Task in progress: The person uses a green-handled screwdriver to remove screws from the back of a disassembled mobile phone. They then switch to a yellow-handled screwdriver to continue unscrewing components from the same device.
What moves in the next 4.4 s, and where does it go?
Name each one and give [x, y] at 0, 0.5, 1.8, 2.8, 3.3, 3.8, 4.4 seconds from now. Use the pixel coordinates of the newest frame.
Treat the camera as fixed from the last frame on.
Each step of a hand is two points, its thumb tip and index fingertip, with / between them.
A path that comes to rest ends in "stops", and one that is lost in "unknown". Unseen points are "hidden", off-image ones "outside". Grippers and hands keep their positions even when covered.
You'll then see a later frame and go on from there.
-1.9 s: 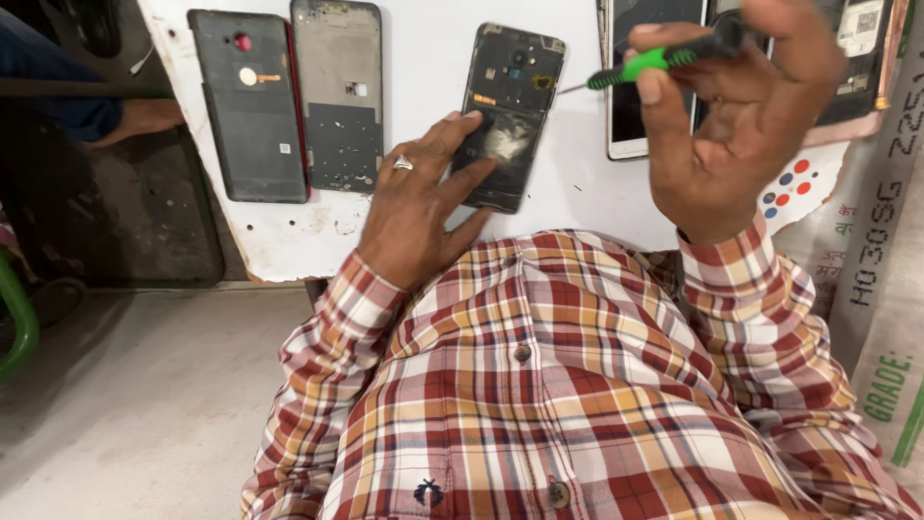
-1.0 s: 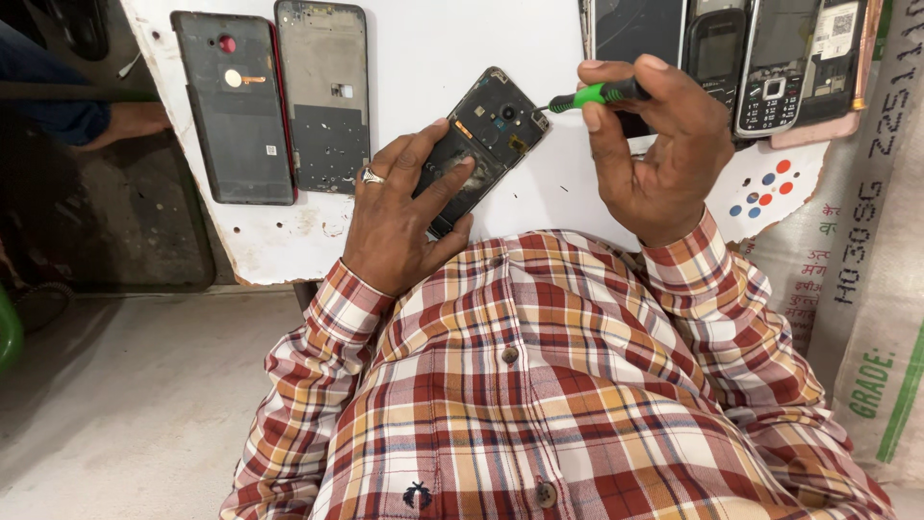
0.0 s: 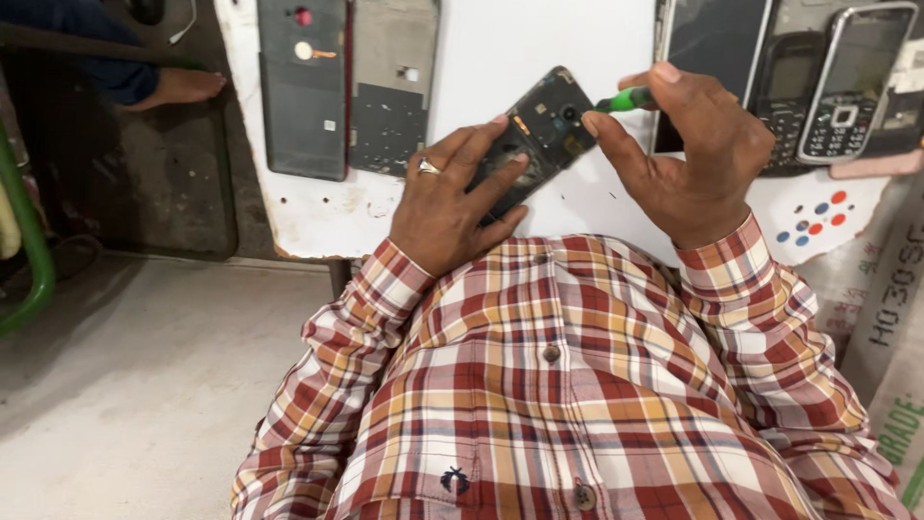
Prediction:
green and black screwdriver: [624, 101] [629, 77] [635, 77] [639, 82] [673, 74] [660, 77] [645, 84]
right hand: [594, 122]/[661, 85] [607, 99]/[664, 50] [617, 107]/[674, 41] [593, 109]/[681, 38] [629, 101]/[735, 21] [621, 105]/[723, 21] [615, 109]/[696, 52]

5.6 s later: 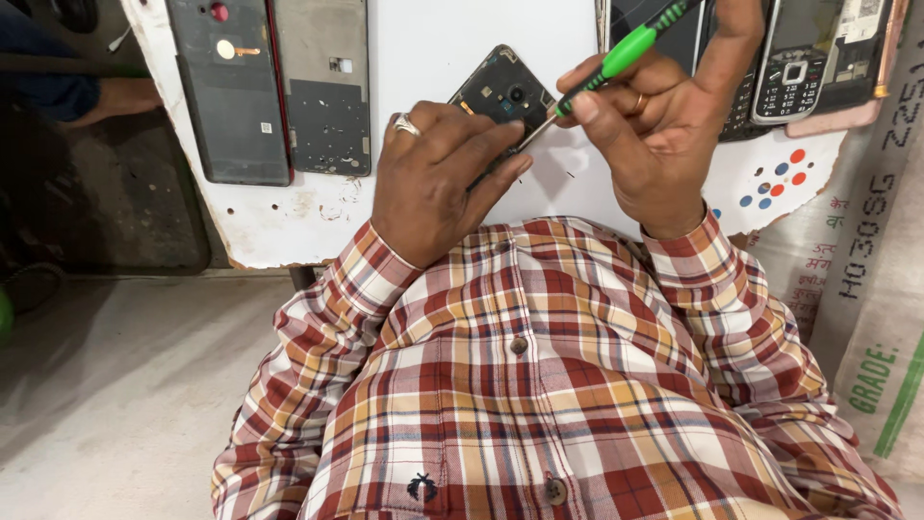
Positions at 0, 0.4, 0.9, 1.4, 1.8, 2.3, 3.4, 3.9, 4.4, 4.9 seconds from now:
green and black screwdriver: [624, 55] [620, 52] [565, 104] [593, 83] [656, 117] [652, 186] [692, 184] [701, 148] [682, 142] [584, 85]
left hand: [521, 165]/[510, 135] [508, 164]/[493, 154] [515, 167]/[501, 152] [508, 175]/[484, 148] [488, 220]/[476, 188] [508, 264]/[541, 136] [583, 136]/outside [586, 173]/[554, 156] [558, 227]/[553, 214] [478, 211]/[441, 148]
right hand: [583, 96]/outside [601, 85]/outside [544, 136]/[632, 31] [569, 111]/[668, 22] [630, 134]/[762, 64] [624, 204]/[729, 145] [659, 198]/[774, 146] [685, 171]/[785, 102] [659, 166]/[755, 94] [571, 108]/[661, 46]

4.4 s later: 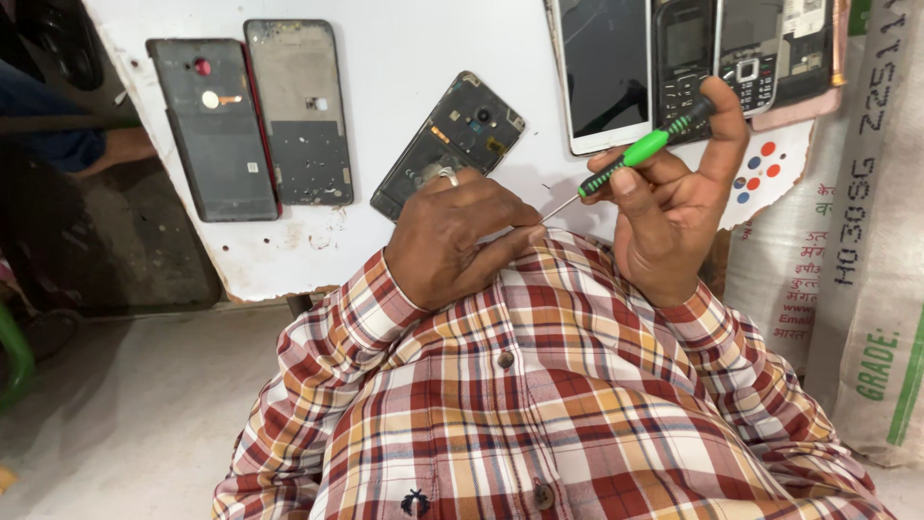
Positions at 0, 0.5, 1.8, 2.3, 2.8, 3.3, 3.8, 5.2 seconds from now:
green and black screwdriver: [644, 149] [534, 106] [480, 135] [473, 128] [473, 122] [523, 96] [657, 78] [636, 102]
black smartphone with exposed back: [449, 152] [448, 157] [447, 156] [447, 157] [446, 157] [446, 158] [447, 148] [434, 168]
left hand: [529, 239]/[524, 227] [459, 229]/[418, 172] [462, 233]/[416, 177] [461, 233]/[416, 178] [460, 232]/[416, 177] [459, 230]/[417, 178] [456, 173]/[458, 155] [439, 194]/[435, 176]
right hand: [622, 173]/[708, 98] [530, 127]/[591, 68] [463, 154]/[493, 117] [460, 152]/[481, 103] [465, 148]/[488, 90] [505, 130]/[553, 46] [606, 122]/[758, 39] [585, 143]/[586, 125]

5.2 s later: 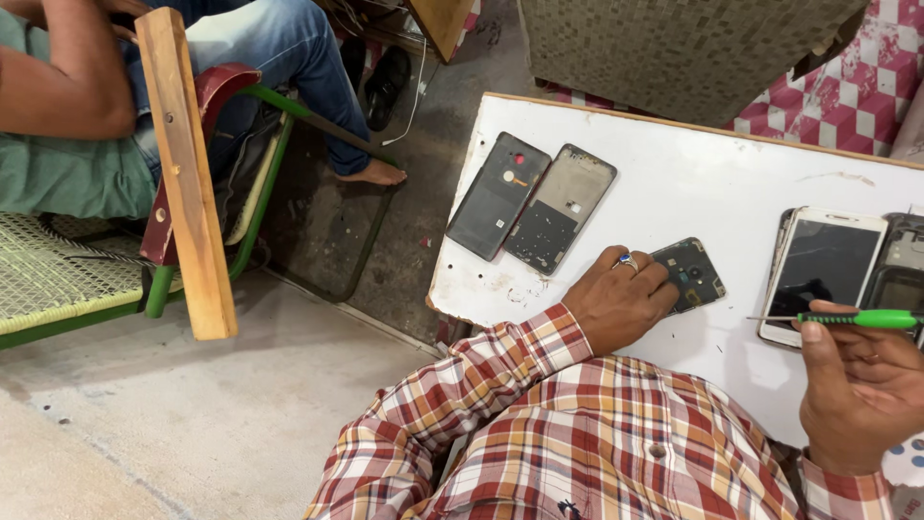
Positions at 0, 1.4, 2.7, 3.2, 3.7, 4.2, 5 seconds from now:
green and black screwdriver: [878, 319] [910, 346] [823, 303] [807, 307] [744, 305] [698, 293] [690, 299]
black smartphone with exposed back: [657, 287] [658, 300] [660, 290] [637, 258] [650, 252] stops
left hand: [657, 305]/[661, 292] [452, 48]/[448, 39] [634, 333]/[635, 269] [647, 317]/[626, 232] [626, 326]/[639, 255] [640, 322]/[647, 260] [635, 324]/[640, 268]
right hand: [812, 329]/[818, 317] [842, 357]/[848, 355] [774, 309]/[909, 296] [760, 312]/[883, 301] [713, 319]/[803, 289] [679, 308]/[737, 274] [666, 312]/[715, 286]

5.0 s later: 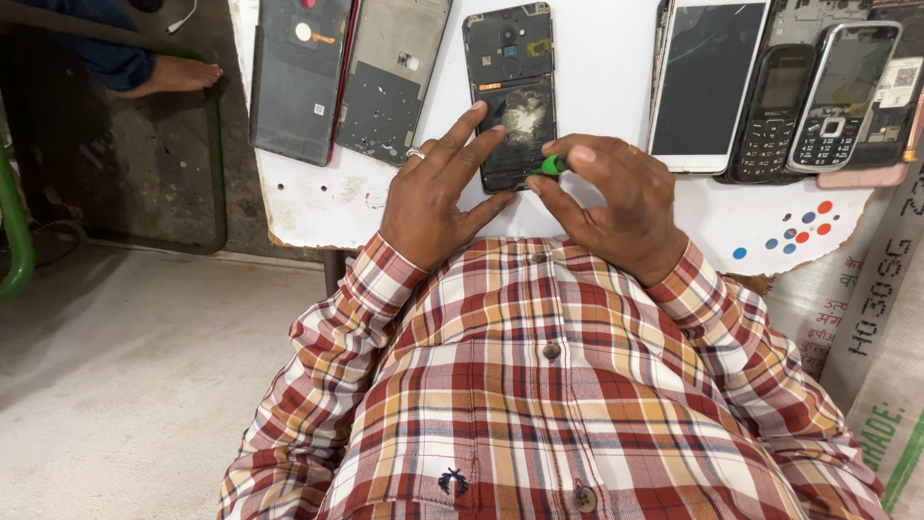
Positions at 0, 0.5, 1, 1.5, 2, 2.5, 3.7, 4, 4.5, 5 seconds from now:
green and black screwdriver: [554, 165] [549, 161] [547, 165] [551, 159] [549, 153] [564, 142] [578, 137] [579, 138] [561, 157] [568, 145]
right hand: [535, 183]/[576, 146] [532, 186]/[572, 144] [516, 178]/[559, 144] [529, 179]/[565, 142] [536, 172]/[571, 123] [535, 175]/[590, 107] [555, 163]/[622, 92] [554, 164]/[620, 94] [536, 178]/[586, 135] [547, 166]/[603, 110]

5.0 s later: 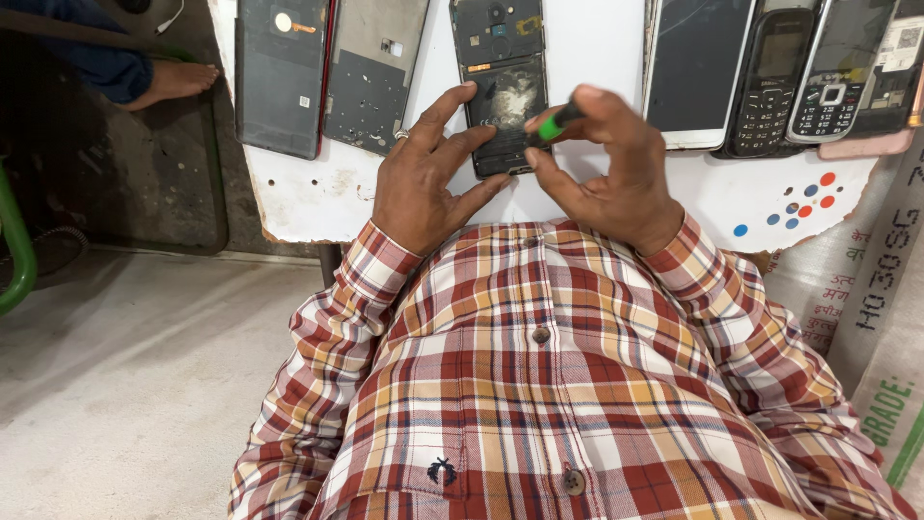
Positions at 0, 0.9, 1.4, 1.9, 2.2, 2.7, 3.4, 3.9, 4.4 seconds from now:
green and black screwdriver: [552, 127] [562, 123] [563, 125] [561, 143] [570, 143] [576, 141] [654, 117] [692, 119] [688, 124]
left hand: [507, 181]/[485, 133] [507, 182]/[487, 132] [507, 184]/[489, 136] [469, 182]/[440, 133] [56, 89]/[3, 79] [85, 112]/[52, 107] [401, 146]/[382, 122] [467, 89]/[451, 59] outside
right hand: [533, 150]/[583, 87] [542, 149]/[600, 76] [545, 153]/[599, 83] [542, 167]/[591, 101] [548, 168]/[606, 107] [553, 164]/[618, 100] [610, 142]/[737, 74] [645, 145]/[785, 86] [642, 150]/[778, 85]

